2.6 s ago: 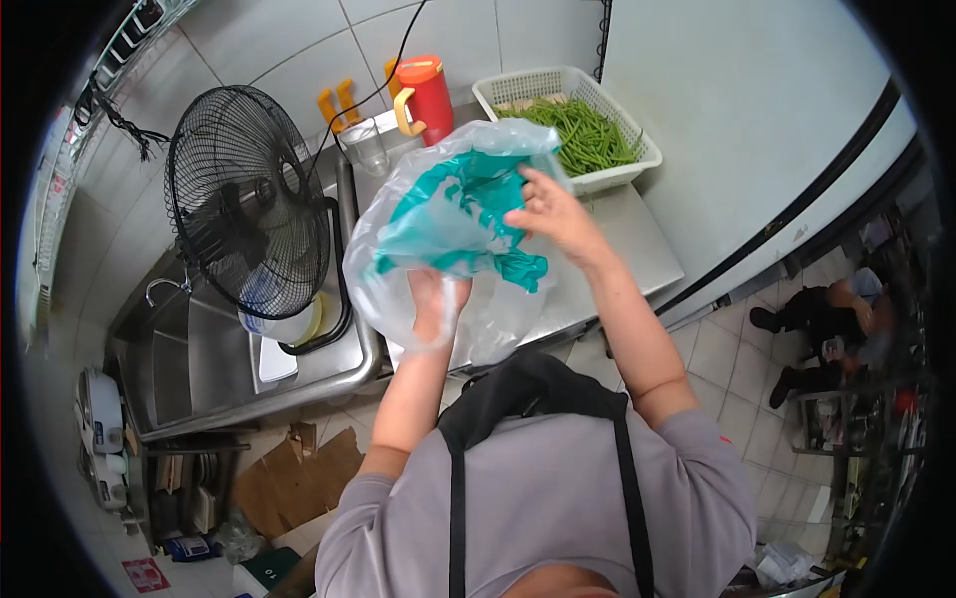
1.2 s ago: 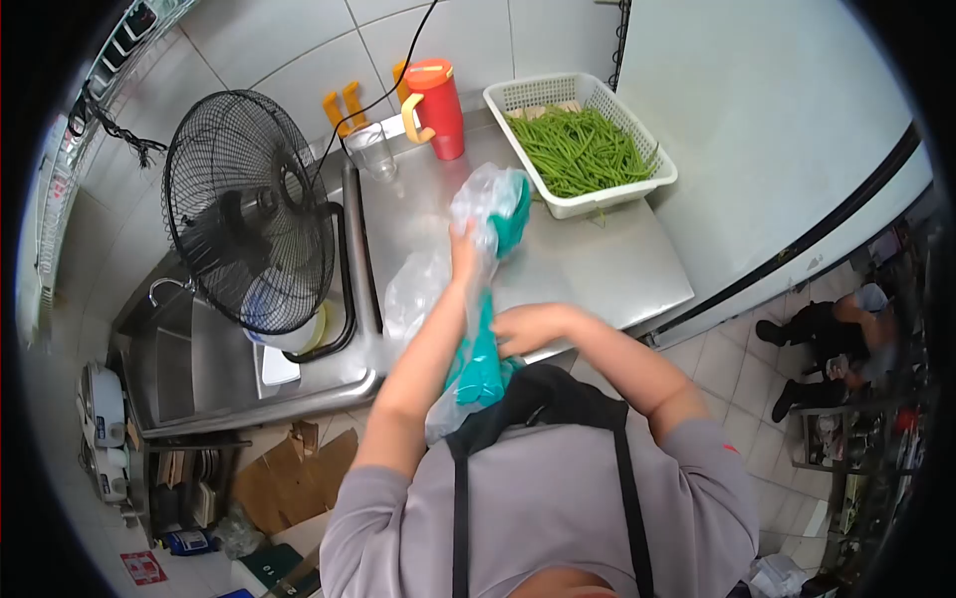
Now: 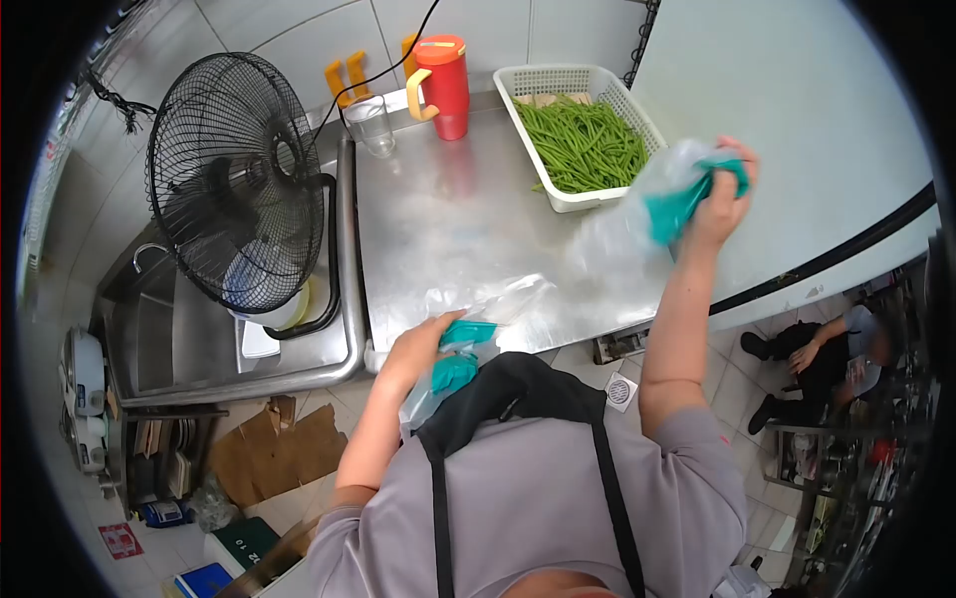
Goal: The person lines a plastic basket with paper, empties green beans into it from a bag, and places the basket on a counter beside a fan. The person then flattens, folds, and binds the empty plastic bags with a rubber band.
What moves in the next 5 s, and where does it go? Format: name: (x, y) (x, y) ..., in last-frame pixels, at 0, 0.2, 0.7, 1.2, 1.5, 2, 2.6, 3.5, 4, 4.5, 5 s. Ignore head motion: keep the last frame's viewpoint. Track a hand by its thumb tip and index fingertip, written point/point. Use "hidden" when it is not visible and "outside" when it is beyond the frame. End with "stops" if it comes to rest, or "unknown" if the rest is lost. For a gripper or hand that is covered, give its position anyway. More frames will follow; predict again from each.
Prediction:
clear and teal plastic bag: (463, 341) (460, 305) (474, 180) (443, 221) (450, 209) (532, 204) (610, 299) (677, 388) (692, 422) (716, 435) (711, 431)
clear and teal plastic bag: (665, 206) (703, 126) (369, 464) (436, 517) stops
left hand: (451, 354)/(460, 313) (454, 315)/(454, 273) (478, 158)/(484, 129) (368, 192)/(390, 189) (339, 208)/(358, 189) (357, 243)/(419, 197) (428, 235)/(450, 228) (555, 295)/(568, 292) (578, 417)/(570, 404) (618, 383)/(615, 370) (588, 358)/(572, 362)
right hand: (723, 158)/(722, 140) (754, 142)/(765, 129) (356, 465)/(351, 467) (549, 251)/(547, 237) (612, 193)/(616, 184) (664, 187)/(664, 181) (811, 441)/(852, 398) (711, 420)/(740, 384) (730, 451)/(743, 440) (778, 435)/(781, 422) (788, 449)/(791, 453)

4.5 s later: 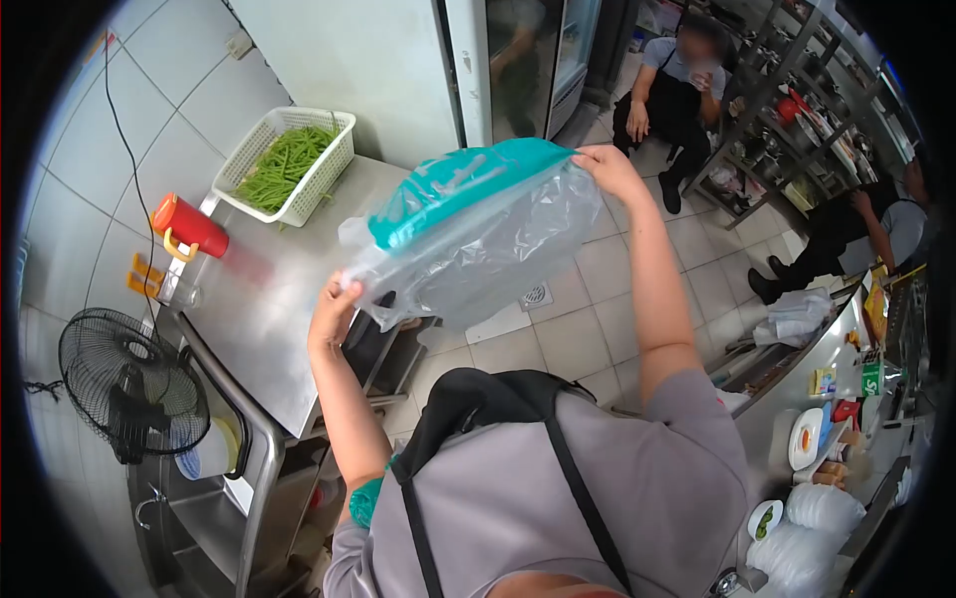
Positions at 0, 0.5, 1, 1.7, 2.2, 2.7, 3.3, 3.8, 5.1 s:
clear and teal plastic bag: (475, 227) (480, 230) (484, 251) (456, 232) (588, 180) (600, 239) (494, 244) (347, 242) (281, 239)
left hand: (362, 280)/(362, 274) (354, 287)/(349, 300) (424, 221)/(399, 188) (316, 203)/(331, 188) (480, 277)/(504, 298) (444, 288)/(440, 273) (291, 287)/(303, 298) (277, 309)/(277, 295) (261, 343)/(241, 326)
right hand: (574, 168)/(570, 158) (614, 167)/(621, 166) (412, 239)/(394, 201) (538, 155)/(510, 127) (681, 146)/(687, 154) (712, 156)/(721, 172) (596, 86)/(592, 80) (329, 73)/(321, 73) (377, 197)/(361, 156)

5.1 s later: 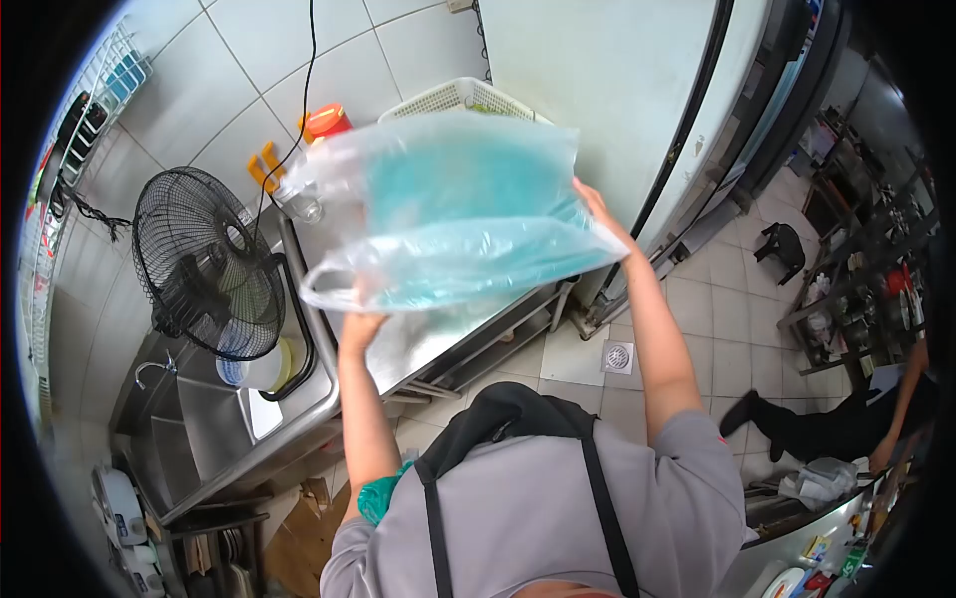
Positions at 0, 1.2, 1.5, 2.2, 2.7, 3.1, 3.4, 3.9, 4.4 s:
clear and teal plastic bag: (463, 217) (700, 262) (769, 363) (731, 383) (758, 381) (703, 409) (684, 419) (643, 385) (479, 310)
left hand: (389, 303)/(375, 276) (686, 352)/(718, 309) (735, 354)/(743, 354) (697, 292)/(691, 263) (671, 334)/(675, 305) (641, 334)/(660, 333) (626, 327)/(635, 324) (594, 362)/(565, 276) (389, 375)/(385, 356)
right hand: (572, 226)/(574, 180) (705, 355)/(712, 333) (780, 415)/(814, 383) (760, 382)/(766, 363) (860, 467)/(861, 436) (790, 453)/(793, 445) (783, 452)/(812, 421) (743, 365)/(737, 352) (563, 197)/(548, 180)

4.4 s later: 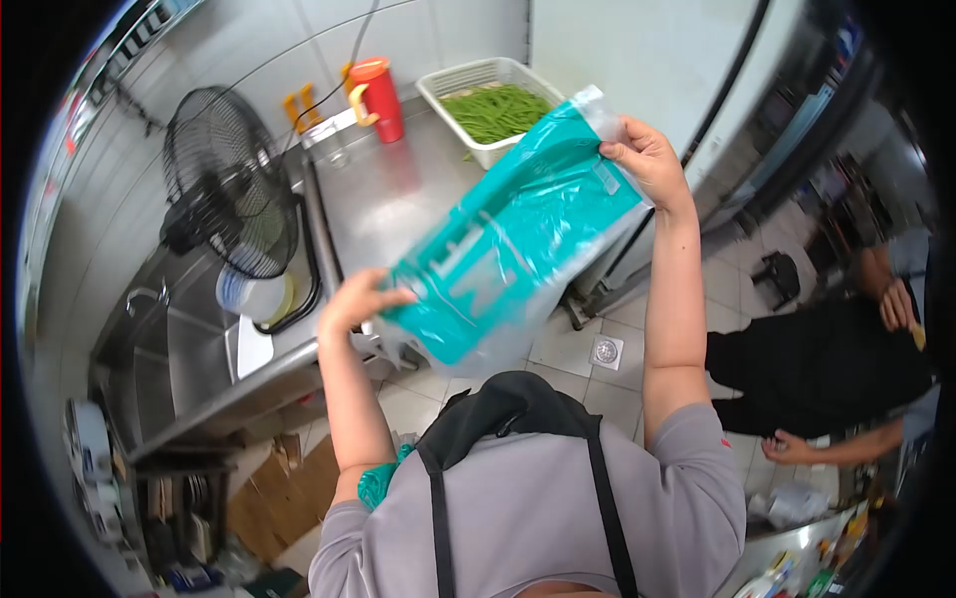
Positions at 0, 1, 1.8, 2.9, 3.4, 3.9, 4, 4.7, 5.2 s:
clear and teal plastic bag: (508, 239) (437, 253) (405, 226) (442, 265) (433, 239) (438, 234) (431, 234) (442, 256) (439, 252)
left hand: (404, 299)/(402, 282) (339, 293)/(328, 284) (415, 264)/(412, 239) (446, 278)/(408, 247) (400, 255)/(376, 242) (451, 290)/(427, 252) (449, 293)/(421, 251) (399, 301)/(402, 293) (450, 255)/(440, 236)
right hand: (599, 148)/(588, 133) (531, 231)/(517, 200) (502, 221)/(482, 188) (457, 259)/(451, 238) (466, 226)/(461, 203) (505, 218)/(497, 185) (526, 252)/(505, 218) (525, 205)/(521, 200) (511, 200)/(511, 191)

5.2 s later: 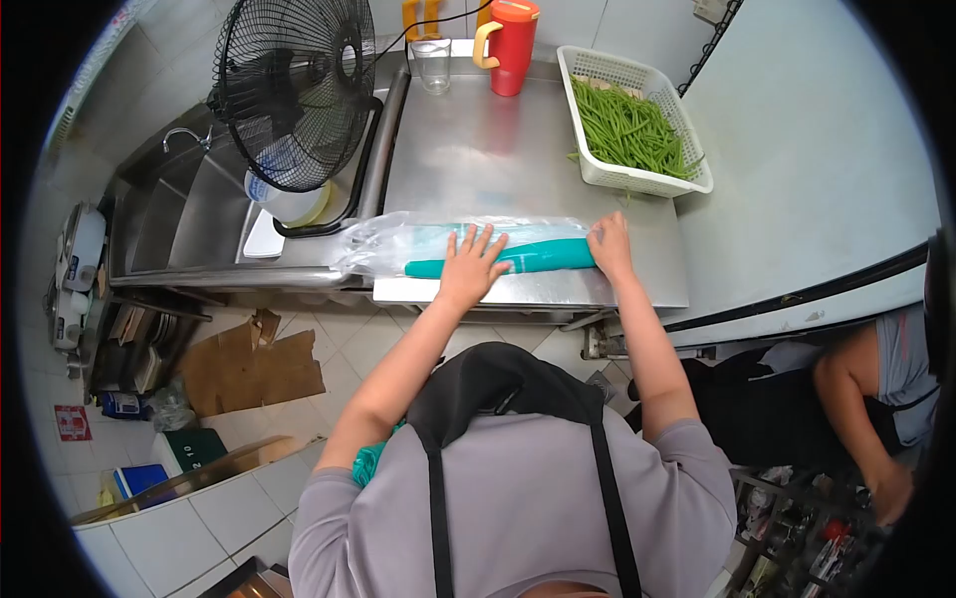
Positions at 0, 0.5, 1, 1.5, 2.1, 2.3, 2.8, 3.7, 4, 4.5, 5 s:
clear and teal plastic bag: (493, 248) (496, 240) (495, 244) (509, 250) (476, 243) (468, 250) (435, 239) (464, 235) (476, 249) (489, 240) (486, 223)
left hand: (502, 261)/(502, 234) (531, 310)/(530, 276) (512, 310)/(513, 293) (495, 300)/(492, 282) (467, 247)/(460, 251) (456, 259)/(441, 249) (421, 249)/(447, 255) (455, 224)/(460, 219) (467, 234)/(463, 226) (468, 290)/(482, 267) (462, 243)/(467, 252)
right hand: (594, 231)/(599, 223) (555, 204)/(548, 188) (479, 222)/(473, 201) (493, 218)/(492, 193) (481, 224)/(483, 212) (471, 232)/(470, 219) (447, 271)/(444, 251) (490, 225)/(498, 205) (491, 226)/(484, 212) (509, 208)/(519, 189) (478, 285)/(475, 243)

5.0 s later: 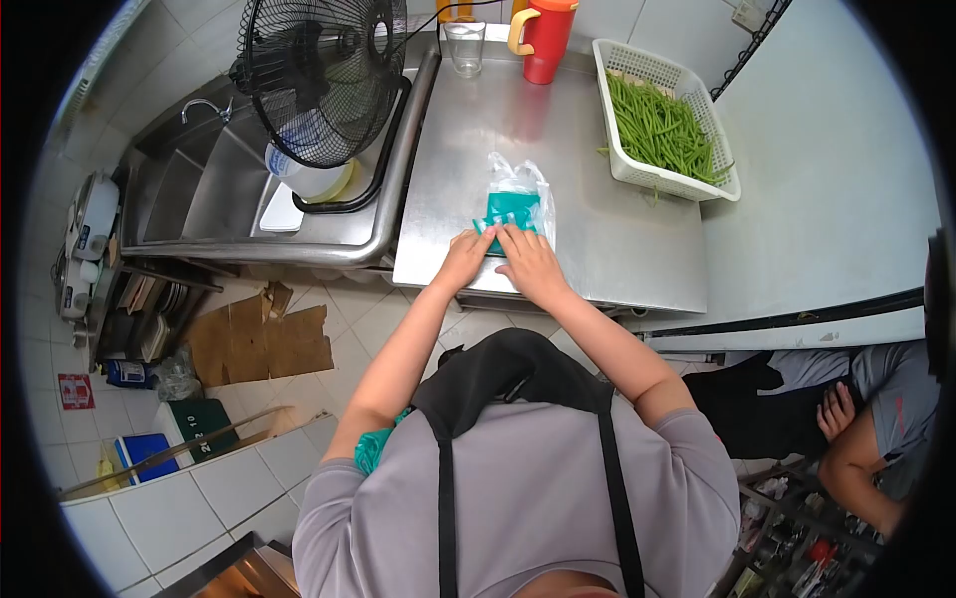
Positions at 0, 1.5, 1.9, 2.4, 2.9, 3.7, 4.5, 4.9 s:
clear and teal plastic bag: (515, 212) (479, 222) (573, 180) (614, 160) (639, 148) (671, 157) (671, 157) hidden
clear and teal plastic bag: (373, 446) (373, 446) (373, 446) (373, 446) (373, 446) (368, 429) (542, 255) (588, 213)
left hand: (489, 231)/(492, 240) (474, 205)/(479, 205) (478, 214)/(485, 199) (453, 212)/(462, 211) (431, 185)/(440, 182) (417, 156)/(435, 153) (470, 191)/(476, 178) (425, 222)/(424, 220)
right hand: (502, 274)/(502, 232) (487, 226)/(494, 194) (596, 183)/(583, 155) (628, 148)/(624, 140) (632, 135)/(634, 119) (365, 405)/(370, 405) (566, 162)/(575, 138) (688, 149)/(682, 149)

